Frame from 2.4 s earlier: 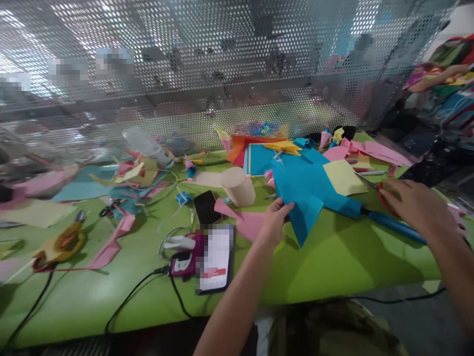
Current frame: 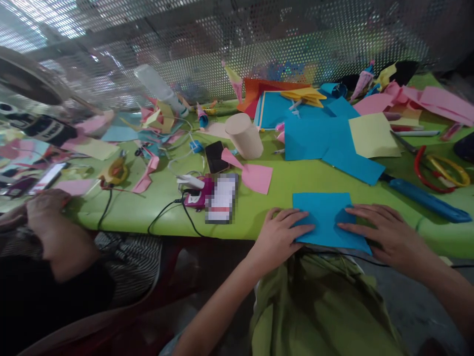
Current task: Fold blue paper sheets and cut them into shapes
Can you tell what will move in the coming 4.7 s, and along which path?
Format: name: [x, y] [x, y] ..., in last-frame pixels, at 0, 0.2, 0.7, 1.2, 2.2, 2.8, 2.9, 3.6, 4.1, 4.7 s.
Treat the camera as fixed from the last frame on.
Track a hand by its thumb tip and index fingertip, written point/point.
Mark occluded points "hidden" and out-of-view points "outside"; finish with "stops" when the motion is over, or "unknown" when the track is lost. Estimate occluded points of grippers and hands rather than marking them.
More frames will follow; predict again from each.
blue square paper sheet: [327, 220] [325, 212] stops
left hand: [304, 240]/[314, 229] [305, 229]/[308, 228] [299, 210]/[298, 200] [298, 211]/[295, 198] [298, 209]/[296, 201] [300, 208]/[299, 204] [300, 208]/[299, 204] [321, 233]/[330, 213] [327, 248]/[330, 219] [305, 245]/[314, 219]
right hand: [359, 237]/[340, 226] [357, 230]/[349, 228] [349, 215]/[354, 212] [351, 221]/[342, 214] [349, 220]/[341, 213] [351, 215]/[341, 209] [350, 215]/[341, 208] [350, 216]/[344, 204] [333, 238]/[327, 210] [335, 250]/[331, 222]

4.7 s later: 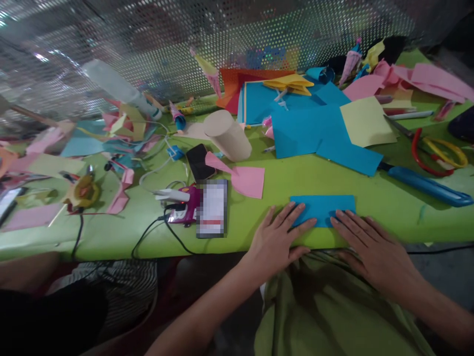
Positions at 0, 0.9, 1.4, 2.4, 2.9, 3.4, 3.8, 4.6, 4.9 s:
blue square paper sheet: [323, 210] [323, 214] [329, 216] [337, 200] [352, 194] [358, 210] [347, 210] [343, 203] [342, 202]
left hand: [308, 249]/[315, 220] [300, 240]/[302, 216] [325, 229]/[331, 195] [319, 186]/[317, 177] [348, 213]/[343, 164] [322, 222]/[337, 205] [314, 234]/[324, 236] [313, 210]/[311, 214] [310, 204]/[309, 200]
right hand: [339, 250]/[333, 222] [373, 232]/[365, 211] [369, 225]/[364, 203] [375, 218]/[376, 219] [387, 210]/[393, 210] [388, 226]/[382, 229] [379, 236]/[375, 236] [370, 214]/[372, 215] [367, 207]/[370, 186]

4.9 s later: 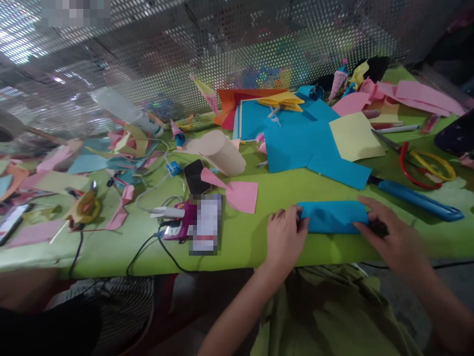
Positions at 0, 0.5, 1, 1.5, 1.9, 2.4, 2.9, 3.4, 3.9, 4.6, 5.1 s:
blue square paper sheet: [333, 217] [332, 217] [331, 217] [329, 215] [329, 215] [331, 216] [330, 215] [331, 214] [330, 216] [330, 216] [327, 209]
left hand: [303, 219]/[301, 214] [301, 217]/[299, 210] [300, 217]/[299, 207] [300, 215]/[300, 210] [301, 214]/[301, 214] [317, 228]/[319, 222] [331, 255]/[333, 225] [328, 259]/[326, 226] [305, 256]/[308, 225] [306, 244]/[302, 211] [305, 215]/[280, 179]
right hand: [357, 222]/[359, 200] [355, 223]/[350, 216] [355, 223]/[349, 215] [355, 222]/[348, 214] [354, 220]/[347, 213] [354, 218]/[348, 210] [359, 221]/[354, 208] [338, 260]/[334, 230] [358, 260]/[352, 233] [337, 217]/[342, 201] [338, 211]/[338, 197]

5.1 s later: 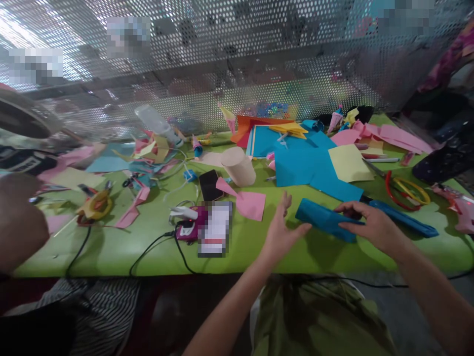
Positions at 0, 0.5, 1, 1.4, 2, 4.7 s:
blue square paper sheet: [327, 220] [320, 193] [323, 186] [326, 191] [308, 182] [294, 177]
scissors with red and yellow handles: [398, 187] [398, 187] [398, 187] [398, 187] [398, 187] [426, 181]
left hand: [308, 223]/[287, 191] [318, 191]/[314, 188] [310, 198]/[316, 183] [309, 193]/[311, 184] [306, 191]/[300, 190] [296, 187]/[289, 180]
right hand: [336, 221]/[336, 211] [326, 196]/[329, 193] [337, 179]/[333, 181] [338, 183]/[333, 188] [323, 191]/[320, 189] [411, 194]/[411, 177]

